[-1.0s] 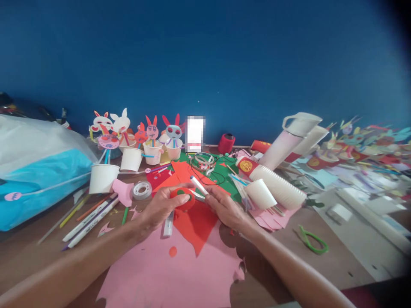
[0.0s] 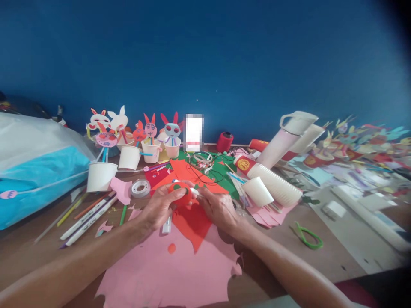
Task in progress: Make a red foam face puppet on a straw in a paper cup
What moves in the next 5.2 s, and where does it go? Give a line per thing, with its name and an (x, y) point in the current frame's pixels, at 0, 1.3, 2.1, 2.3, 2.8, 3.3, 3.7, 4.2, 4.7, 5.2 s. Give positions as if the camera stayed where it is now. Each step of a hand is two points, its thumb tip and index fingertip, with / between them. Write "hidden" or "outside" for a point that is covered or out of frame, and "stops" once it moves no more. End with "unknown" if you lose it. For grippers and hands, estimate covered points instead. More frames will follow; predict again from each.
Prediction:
white marker with blue end: (196, 194) (231, 181) (218, 202) (218, 202) (219, 200) (218, 202) (217, 203) (220, 200) (217, 203) (220, 197)
left hand: (187, 189)/(192, 183) (186, 187)/(188, 191) (191, 196)/(189, 206) (190, 196)/(188, 207) (191, 196)/(190, 206) (192, 196)/(192, 205) (192, 197)/(192, 206) (192, 196)/(193, 206) (193, 199)/(191, 208) (193, 196)/(193, 205)
right hand: (200, 199)/(199, 195) (213, 185)/(215, 185) (203, 201)/(202, 202) (202, 201)/(201, 202) (205, 199)/(205, 200) (203, 200)/(203, 201) (202, 201)/(203, 201) (205, 198)/(205, 198) (202, 201)/(202, 202) (209, 189)/(205, 181)

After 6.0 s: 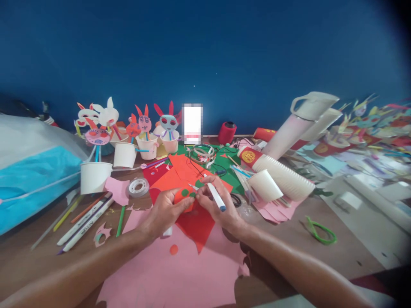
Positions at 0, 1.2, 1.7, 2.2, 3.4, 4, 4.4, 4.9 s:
white marker with blue end: (216, 196) (222, 196) (220, 197) (224, 193) (220, 194) (220, 194) (218, 195) (225, 187)
red foam face with green eyes: (186, 198) (185, 197) (185, 198) (187, 200) (182, 191) (182, 191) (182, 192) (179, 189)
left hand: (194, 198)/(193, 202) (192, 195)/(193, 204) (193, 196)/(193, 206) (195, 198)/(195, 204) (190, 188)/(189, 190) (188, 187)/(188, 189) (189, 188)/(190, 191) (184, 186)/(185, 183)
right hand: (199, 197)/(203, 185) (211, 195)/(209, 196) (210, 196)/(207, 196) (212, 192)/(210, 191) (208, 194)/(206, 192) (209, 193)/(207, 193) (207, 195)/(206, 193) (214, 183)/(209, 174)

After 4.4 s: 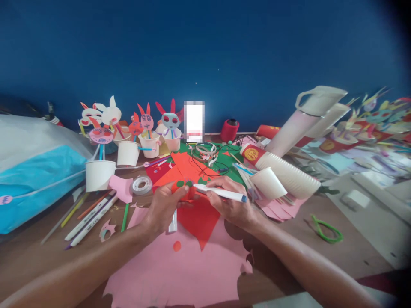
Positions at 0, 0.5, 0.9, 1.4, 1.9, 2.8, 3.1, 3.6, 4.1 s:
white marker with blue end: (221, 192) (227, 184) (216, 187) (220, 185) (217, 187) (225, 194) (221, 196) (219, 197) (224, 192)
red foam face with green eyes: (184, 189) (182, 186) (189, 192) (193, 190) (191, 193) (192, 195) stops
left hand: (191, 186)/(192, 188) (187, 183)/(188, 180) (194, 190)/(197, 187) (193, 189)/(195, 187) (191, 189)/(194, 189) (192, 190)/(194, 191) (192, 189)/(193, 193) (192, 190)/(194, 192) (193, 190)/(196, 190)
right hand: (209, 192)/(208, 191) (216, 180)/(211, 172) (201, 192)/(205, 182) (205, 188)/(208, 179) (204, 191)/(206, 181) (221, 190)/(207, 189) (215, 195)/(207, 193) (212, 196)/(206, 193) (217, 191)/(211, 187)

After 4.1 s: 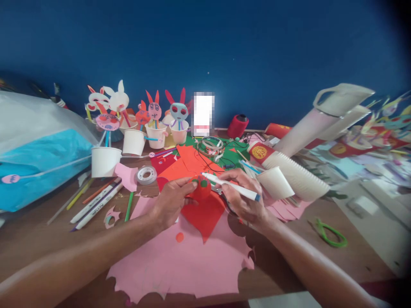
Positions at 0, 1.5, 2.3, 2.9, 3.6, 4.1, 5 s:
white marker with blue end: (232, 187) (228, 191) (227, 192) (224, 192) (231, 185) (228, 191) (241, 173)
right hand: (225, 186)/(220, 182) (222, 190)/(215, 187) (221, 190)/(215, 187) (218, 191)/(213, 188) (223, 185)/(219, 180) (221, 190)/(217, 186) (233, 173)/(228, 164)

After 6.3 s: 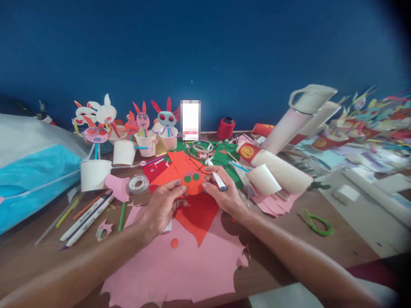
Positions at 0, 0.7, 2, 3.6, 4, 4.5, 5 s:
white marker with blue end: (217, 178) (215, 181) (217, 180) (216, 166) (213, 166) (209, 170) (198, 186)
red foam face with green eyes: (192, 183) (191, 182) (191, 184) (176, 171) stops
left hand: (189, 188)/(188, 185) (187, 184)/(187, 181) (188, 187)/(184, 190) (175, 174)/(173, 165) (173, 176)/(173, 164) (171, 177)/(171, 164) (176, 180)/(176, 188)
right hand: (204, 183)/(205, 172) (202, 187)/(203, 175) (204, 183)/(206, 174) (216, 176)/(213, 167) (215, 176)/(214, 170) (212, 178)/(209, 173) (204, 194)/(199, 188)

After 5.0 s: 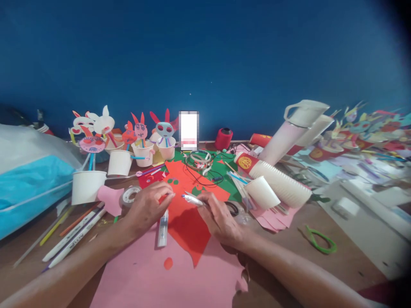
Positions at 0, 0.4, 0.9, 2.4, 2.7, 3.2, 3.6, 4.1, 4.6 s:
white marker with blue end: (195, 200) (227, 174) (219, 177) (204, 193) (202, 192) (201, 197) (198, 200) (195, 206) (211, 184)
small marker cap: hidden hidden hidden (177, 197) (175, 190) (180, 196) (182, 201) (183, 206) (200, 182)
left hand: (173, 194)/(172, 201) (173, 192)/(161, 204) (176, 194)/(163, 205) (179, 194)/(183, 190) (177, 192)/(180, 188) (180, 196)/(184, 194) (183, 202)/(189, 200) (183, 207)/(189, 208) (156, 172)/(160, 173)
right hand: (201, 209)/(196, 203) (223, 176)/(225, 180) (223, 179)/(216, 176) (201, 198)/(199, 197) (208, 193)/(208, 195) (205, 197)/(205, 198) (201, 202)/(202, 202) (197, 208)/(199, 209) (216, 183)/(216, 185)

